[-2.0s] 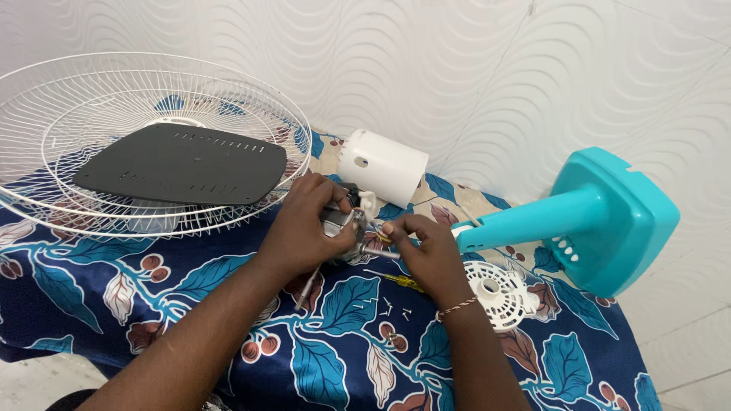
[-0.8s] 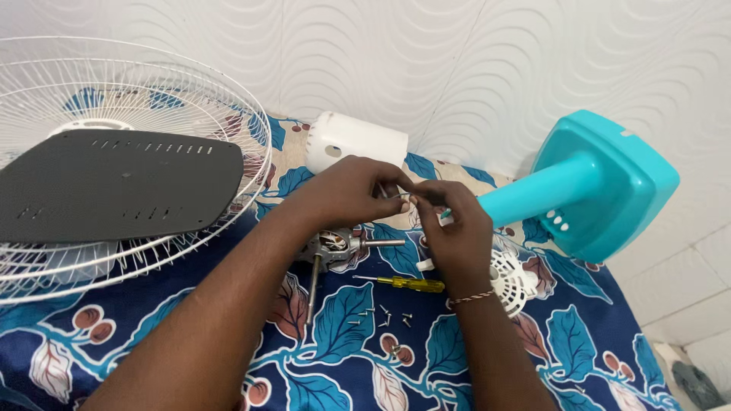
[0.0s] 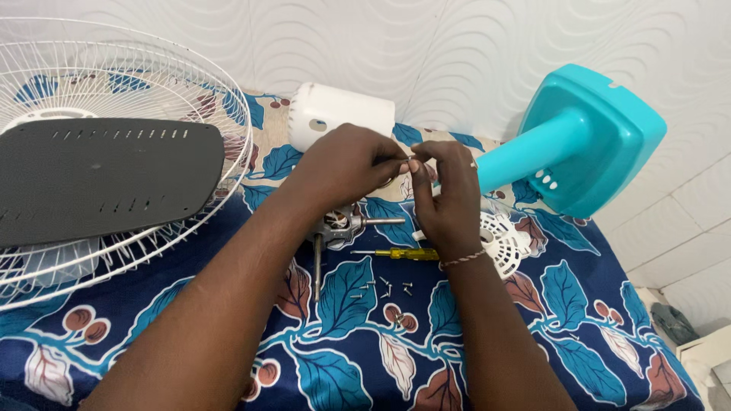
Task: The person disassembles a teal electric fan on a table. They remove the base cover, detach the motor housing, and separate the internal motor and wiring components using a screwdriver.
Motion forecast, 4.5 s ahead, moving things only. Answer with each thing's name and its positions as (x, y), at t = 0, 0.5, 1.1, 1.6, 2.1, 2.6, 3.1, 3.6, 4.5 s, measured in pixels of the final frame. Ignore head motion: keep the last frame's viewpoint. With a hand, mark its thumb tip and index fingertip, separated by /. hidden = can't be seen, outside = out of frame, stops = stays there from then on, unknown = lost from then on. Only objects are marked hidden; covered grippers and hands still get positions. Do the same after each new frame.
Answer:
thin coloured motor wires: (400, 166) (393, 169) (396, 173) (392, 176) (387, 175) stops
left hand: (407, 165)/(402, 163) (400, 163)/(393, 158) (404, 173)/(397, 162) (401, 166)/(397, 164) (395, 160)/(389, 161) (400, 159)/(396, 155) (397, 154)/(393, 149) (391, 162)/(392, 156) (389, 160)/(396, 159)
right hand: (412, 160)/(417, 148) (407, 167)/(415, 157) (408, 171)/(412, 167) (409, 167)/(414, 167) (403, 170)/(409, 159) (410, 158)/(411, 153) (406, 162)/(413, 155) (404, 171)/(409, 162) (404, 171)/(409, 165)

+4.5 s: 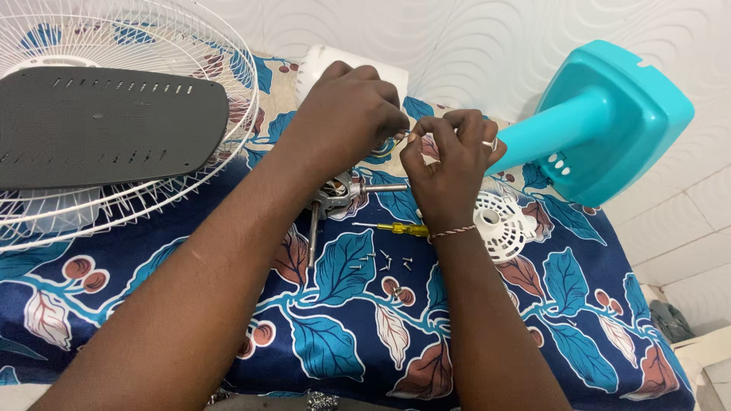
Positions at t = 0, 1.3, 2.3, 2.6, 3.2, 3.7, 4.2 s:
teal fan base with stand: (589, 119) (589, 119) (589, 119) (579, 123) (594, 137) (567, 142) (580, 149)
left hand: (396, 129)/(403, 128) (385, 152)/(399, 118) (387, 134)/(381, 133) (384, 135)/(380, 133) (387, 137)/(382, 133) (388, 133)/(380, 132) (385, 108)/(376, 109)
right hand: (410, 142)/(417, 136) (429, 131)/(433, 108) (569, 151)/(625, 132) (580, 178)/(678, 160) (577, 199)/(602, 200) (519, 204)/(526, 202) (512, 207)/(521, 203)

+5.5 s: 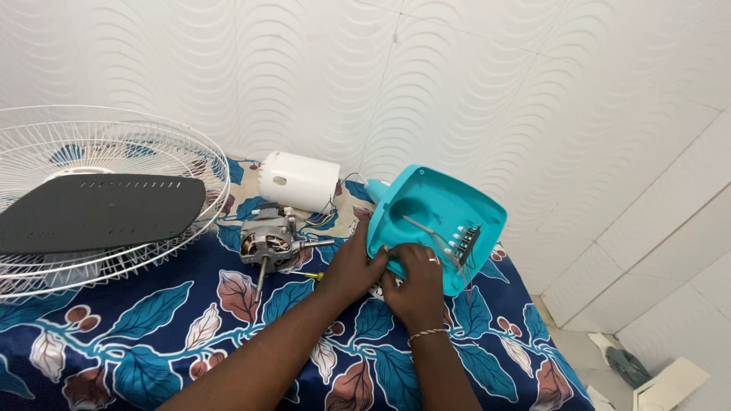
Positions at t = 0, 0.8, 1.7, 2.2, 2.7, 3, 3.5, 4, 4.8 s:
white sleeved cable: (429, 232) (420, 237) (434, 240) (457, 248) (441, 258) (459, 253) (436, 258) (429, 271) (433, 292)
left hand: (388, 249)/(378, 226) (381, 251)/(371, 234) (380, 253)/(369, 236) (379, 252)/(370, 233) (379, 253)/(367, 227) (377, 248)/(365, 212) (376, 248)/(362, 211) (378, 251)/(392, 213) (396, 285)/(399, 274)
right hand: (389, 271)/(392, 256) (419, 247)/(427, 234) (413, 256)/(420, 222) (460, 255)/(466, 239) (424, 249)/(429, 231) (450, 249)/(452, 238) (414, 255)/(421, 238) (444, 248)/(440, 263) (462, 260)/(454, 274)

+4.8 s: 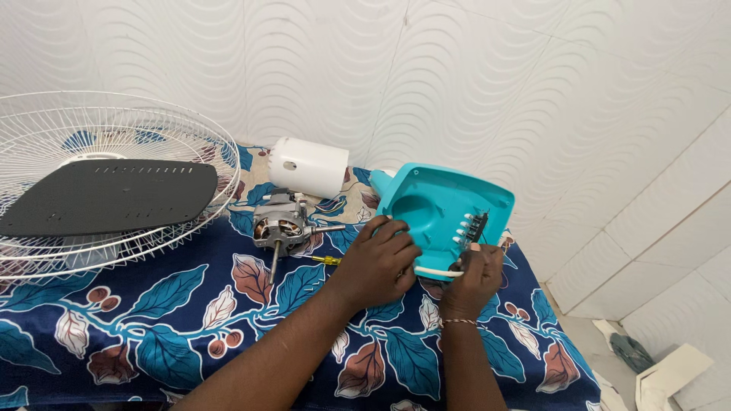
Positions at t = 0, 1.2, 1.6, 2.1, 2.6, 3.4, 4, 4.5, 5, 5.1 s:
white sleeved cable: (448, 274) (462, 259) (464, 254) (459, 255) (473, 272) (489, 292) (501, 309) (489, 317) (490, 322) (489, 323)
left hand: (410, 268)/(413, 257) (409, 261)/(426, 248) (408, 262)/(424, 246) (412, 261)/(418, 251) (431, 288)/(438, 260) (432, 296)/(441, 278) (440, 307)/(451, 294) (440, 296)/(450, 278) (411, 290)/(441, 259) (411, 286)/(438, 251)
right hand: (477, 244)/(468, 257) (551, 256)/(525, 248) (592, 272)/(571, 268) (487, 322)/(489, 321) (364, 268)/(365, 261) (416, 239)/(438, 229) (443, 240)/(439, 236) (452, 280)/(454, 268) (458, 300)/(449, 292) (462, 315)/(447, 300)

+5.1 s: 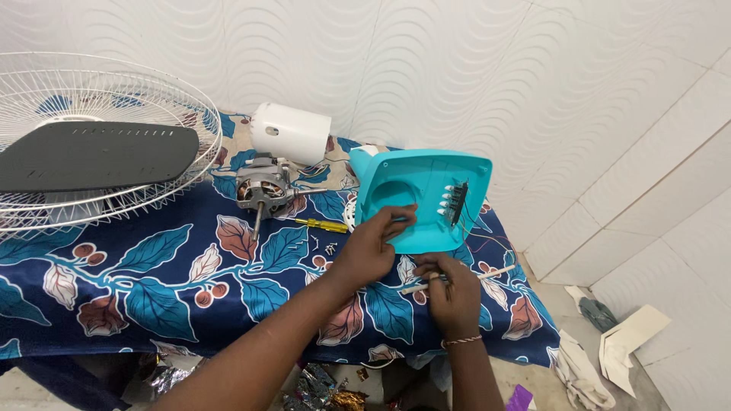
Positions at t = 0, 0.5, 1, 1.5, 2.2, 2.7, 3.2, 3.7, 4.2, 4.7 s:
white sleeved cable: (457, 280) (463, 283) (456, 285) (465, 286) (460, 291) (468, 294) (508, 287) (467, 286) (457, 288) (452, 275)
left hand: (388, 249)/(413, 216) (401, 251)/(405, 212) (392, 266)/(411, 222) (395, 252)/(413, 224) (391, 237)/(403, 221) (395, 241)/(417, 227) (408, 264)/(417, 230) (417, 267)/(431, 238) (413, 244)/(419, 233) (408, 241)/(416, 228)
right hand: (433, 273)/(420, 261) (417, 274)/(420, 260) (404, 277)/(403, 261) (405, 286)/(396, 264) (405, 283)/(405, 265) (433, 265)/(438, 259) (507, 257)/(519, 253) (433, 259)/(447, 247) (428, 264)/(437, 257) (425, 255)/(431, 243)

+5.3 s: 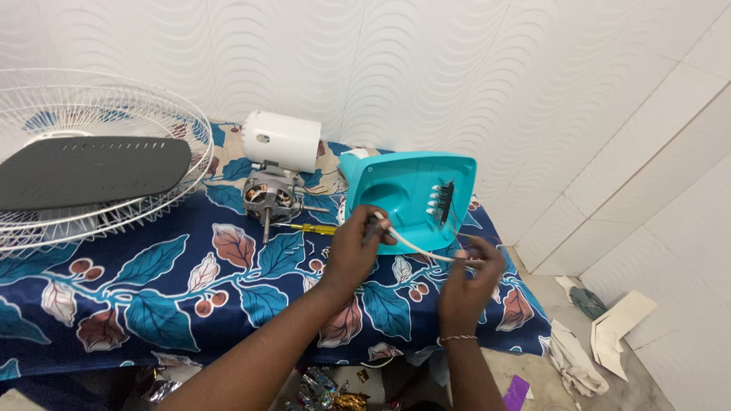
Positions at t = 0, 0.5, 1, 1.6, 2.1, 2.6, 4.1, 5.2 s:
white sleeved cable: (428, 253) (431, 253) (431, 248) (428, 238) (414, 233) (406, 224) (409, 230) (403, 227)
left hand: (387, 222)/(387, 220) (381, 215)/(380, 211) (397, 233)/(390, 223) (389, 225)/(380, 222) (404, 238)/(405, 227) (390, 223)/(392, 216) stops
right hand: (463, 254)/(474, 244) (507, 256)/(498, 254) (502, 254)/(499, 254) (501, 259)/(499, 253) (485, 258)/(489, 255) (485, 257)/(485, 268) (476, 258)/(479, 243) (461, 258)/(457, 245)

